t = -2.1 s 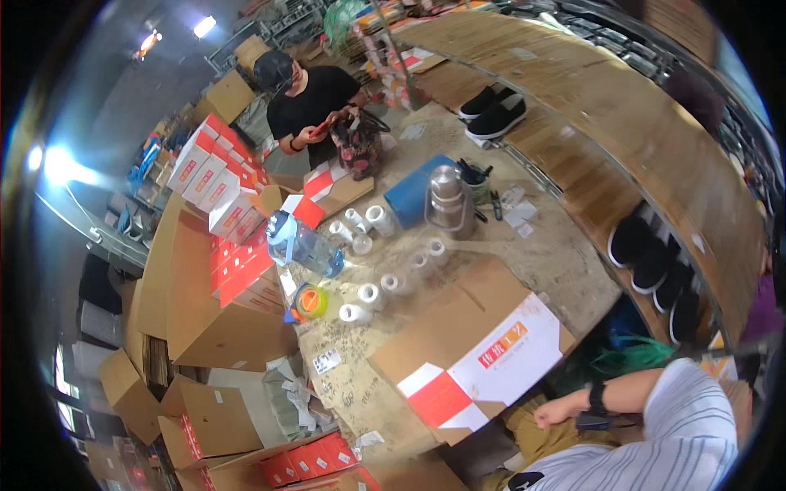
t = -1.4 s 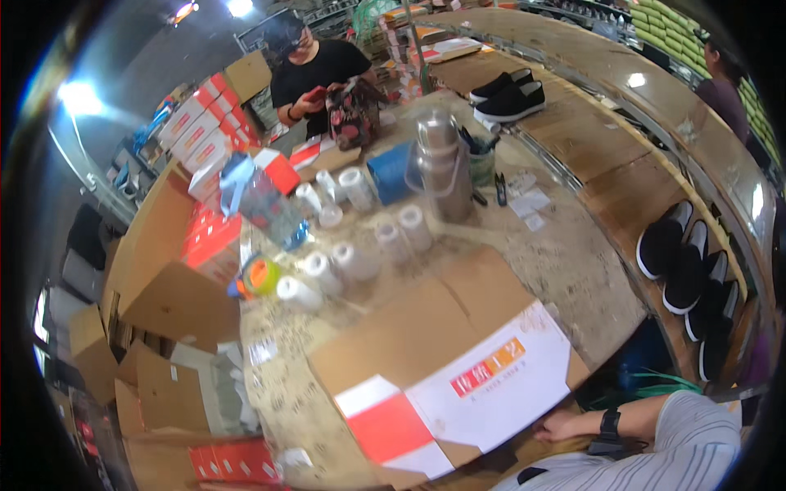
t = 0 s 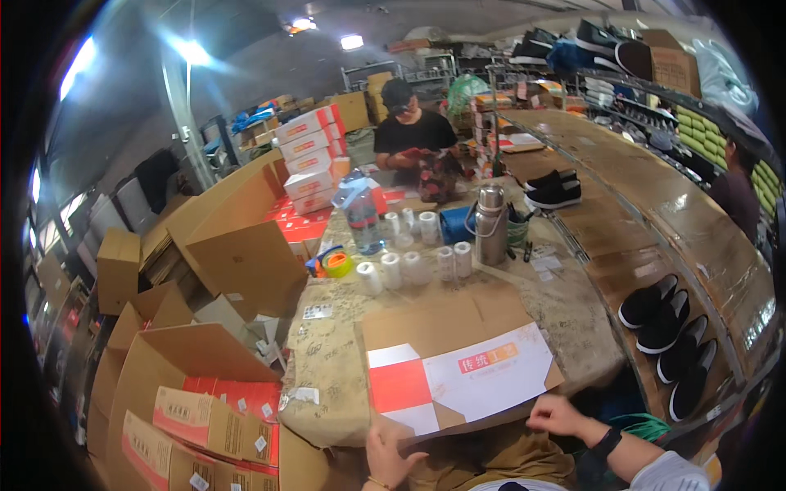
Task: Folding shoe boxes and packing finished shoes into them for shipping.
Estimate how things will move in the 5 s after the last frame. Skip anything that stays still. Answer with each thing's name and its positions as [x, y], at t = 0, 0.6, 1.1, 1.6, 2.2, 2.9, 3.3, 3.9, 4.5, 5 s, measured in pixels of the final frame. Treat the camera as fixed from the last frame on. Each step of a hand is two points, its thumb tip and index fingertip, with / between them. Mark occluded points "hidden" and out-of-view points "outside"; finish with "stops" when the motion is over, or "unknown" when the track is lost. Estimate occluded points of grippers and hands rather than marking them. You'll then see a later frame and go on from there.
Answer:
white and red shoe box: [457, 360] [452, 349] [497, 341] [418, 334] [426, 339] [427, 352] [402, 352] [298, 314] [318, 315] [318, 315]
brown shoe box with red stripe: hidden hidden hidden [447, 391] [447, 391] [447, 391] [447, 391] [447, 391] [457, 347] [462, 349]
left hand: [425, 452]/[401, 428] [372, 416]/[347, 388] [356, 346]/[348, 323] [350, 328]/[346, 315] [387, 336]/[375, 315] [379, 346]/[369, 332] [386, 390]/[377, 369] [337, 350]/[328, 333] [403, 432]/[370, 400] [400, 409]/[348, 390]
right hand: [531, 424]/[535, 418] [523, 399]/[532, 354] [535, 323]/[538, 273] [462, 333]/[457, 322] [477, 300]/[467, 272] [516, 279]/[505, 281] [509, 330]/[509, 329] [504, 337]/[505, 336] [528, 384]/[537, 355] [518, 387]/[524, 346]

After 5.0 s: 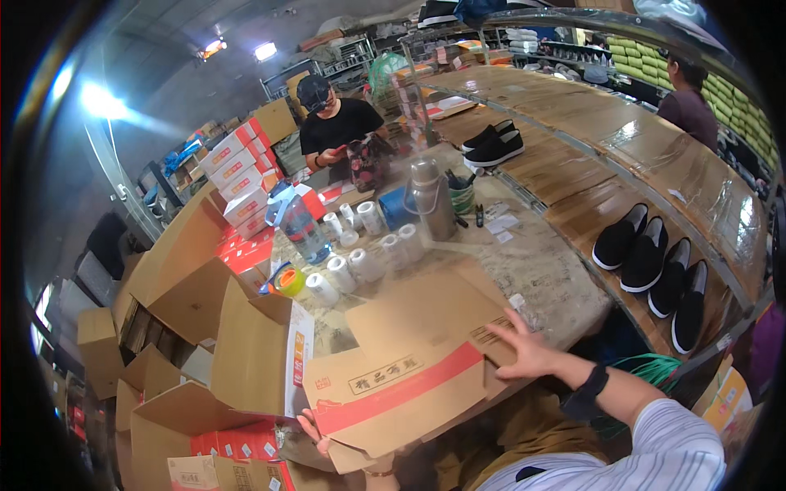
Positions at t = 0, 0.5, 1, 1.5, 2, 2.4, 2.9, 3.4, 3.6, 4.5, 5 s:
brown shoe box with red stripe: [408, 368] [421, 333] [418, 323] [426, 344] [434, 327] [434, 326] [413, 309] [384, 338] [384, 338] [427, 337] [424, 338]
black slip-on shoe: [619, 238] [619, 238] [619, 238] [619, 238] [619, 238] [615, 242] [596, 264] [558, 281] [534, 274] hidden hidden
black slip-on shoe: [643, 257] [643, 257] [643, 257] [643, 257] [643, 257] [635, 273] [560, 306] [460, 290] [461, 333] hidden hidden
left hand: [379, 426]/[321, 419] [320, 340]/[331, 333] [370, 357]/[322, 327] [361, 365]/[337, 333] [382, 348]/[360, 326] [415, 353]/[394, 328] [413, 369]/[417, 351] [452, 349]/[427, 317] [426, 370]/[428, 349] [362, 377]/[349, 360] [421, 387]/[396, 339]
right hand: [502, 366]/[496, 322] [430, 335]/[429, 308] [464, 259]/[463, 252] [454, 307]/[444, 264] [490, 283]/[484, 270] [621, 234]/[636, 228] [598, 283]/[581, 284] [539, 270]/[515, 267] [525, 291]/[514, 279] [478, 280]/[472, 259] [474, 342]/[437, 308]

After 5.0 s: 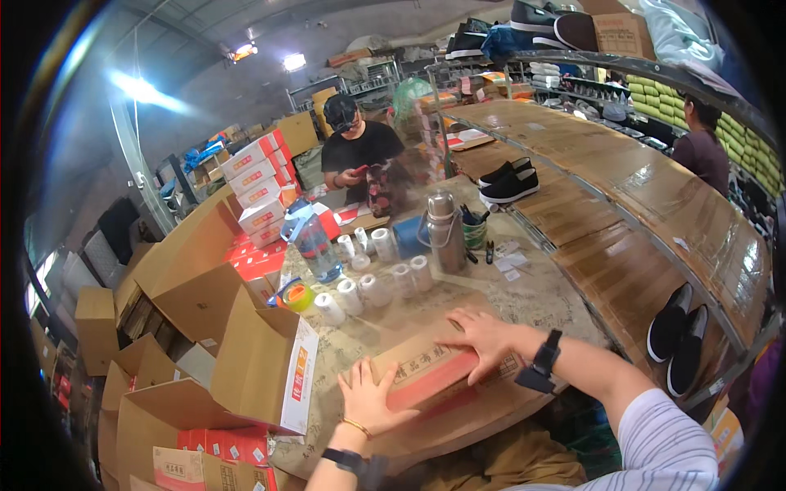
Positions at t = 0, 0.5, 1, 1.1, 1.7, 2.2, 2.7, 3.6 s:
brown shoe box with red stripe: [424, 368] [428, 368] hidden hidden outside stops
brown shoe box with red stripe: [473, 408] [473, 408] [473, 408] [473, 408] [473, 408] [427, 386] [414, 405] [422, 371]
left hand: [415, 414]/[396, 366] [406, 438]/[345, 431] unknown
right hand: [472, 376]/[439, 341] [503, 357]/[481, 340] [412, 438]/[398, 425] [425, 426]/[419, 426] [474, 406]/[471, 407] [499, 420]/[508, 376] [511, 406]/[519, 358] [446, 352]/[446, 347]

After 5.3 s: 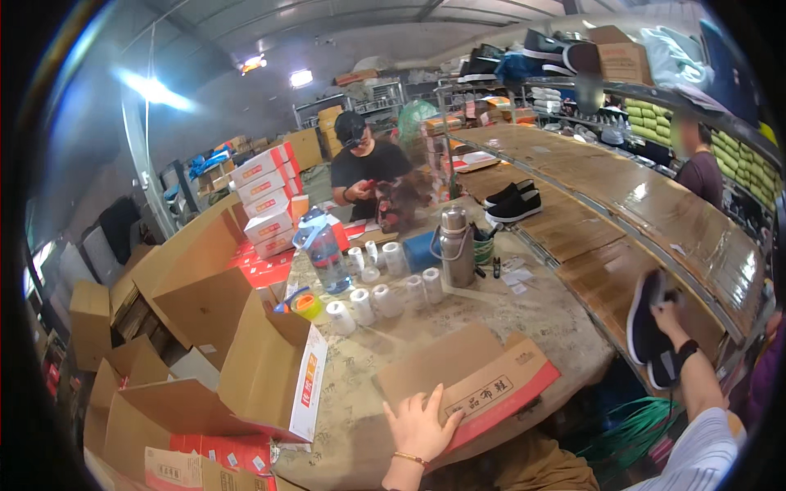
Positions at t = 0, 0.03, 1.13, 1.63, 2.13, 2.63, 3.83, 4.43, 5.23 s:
brown shoe box with red stripe: [467, 383] [470, 381] [412, 362] [435, 350] [453, 376] [455, 371] [195, 445] [220, 444] [220, 444]
black slip-on shoe: [643, 317] [641, 314] [472, 336] [448, 355] hidden hidden hidden hidden hidden
black slip-on shoe: [664, 365] [662, 365] [453, 394] [462, 386] hidden hidden hidden hidden hidden
left hand: [459, 413]/[438, 388] [457, 414]/[437, 388] [447, 410]/[454, 400] [414, 388]/[354, 362] [384, 403]/[384, 391] [436, 414]/[419, 361] [263, 479]/[217, 464] [171, 417]/[164, 423] [381, 411]/[367, 398]
right hand: [660, 311]/[665, 315] [647, 306]/[651, 312] [511, 346]/[520, 341] [501, 340]/[504, 317] [517, 322]/[513, 313] [510, 372]/[469, 336] [449, 405]/[432, 390] [471, 397]/[470, 385] [411, 379]/[400, 367]

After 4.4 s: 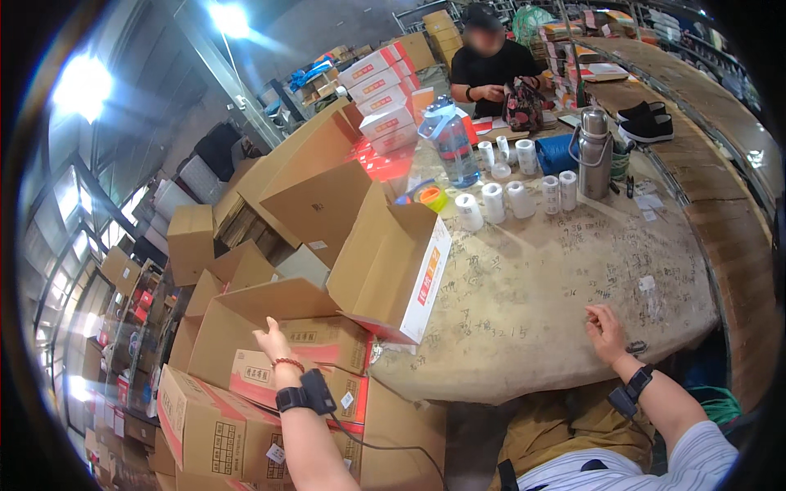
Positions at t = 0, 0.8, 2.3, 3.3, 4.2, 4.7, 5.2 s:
white label roll: [494, 203] [494, 203] [510, 317] [513, 313] [517, 311] [500, 275] [495, 199]
left hand: [271, 314]/[262, 320] [497, 319]/[487, 302] [493, 322]/[490, 318] [368, 357]/[357, 353] [481, 348]/[478, 332] [484, 326]/[468, 306] [487, 326]/[472, 307]
right hand: [589, 324]/[590, 310] [536, 289]/[526, 275] [518, 325]/[520, 311] [525, 317]/[524, 307] [530, 312]/[528, 301] [514, 280]/[517, 269] [502, 212]/[500, 194]

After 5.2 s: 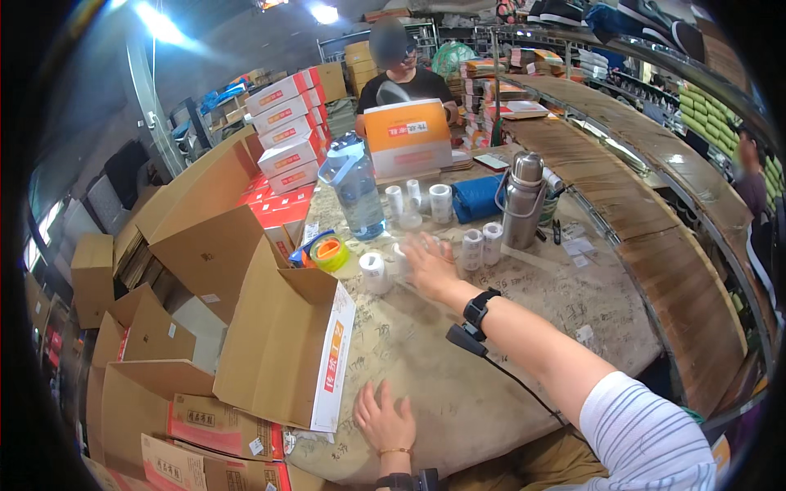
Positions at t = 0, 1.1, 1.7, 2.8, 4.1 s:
slim white label roll: [473, 249] [451, 439] [461, 490] outside [493, 335]
left hand: [405, 402]/[385, 385] [455, 433]/[444, 413] [446, 472]/[457, 464] [455, 481]/[442, 486] outside
right hand: [410, 273]/[408, 251] [477, 431]/[469, 435] [474, 461]/[467, 453] [475, 454]/[472, 451] [501, 322]/[500, 324]

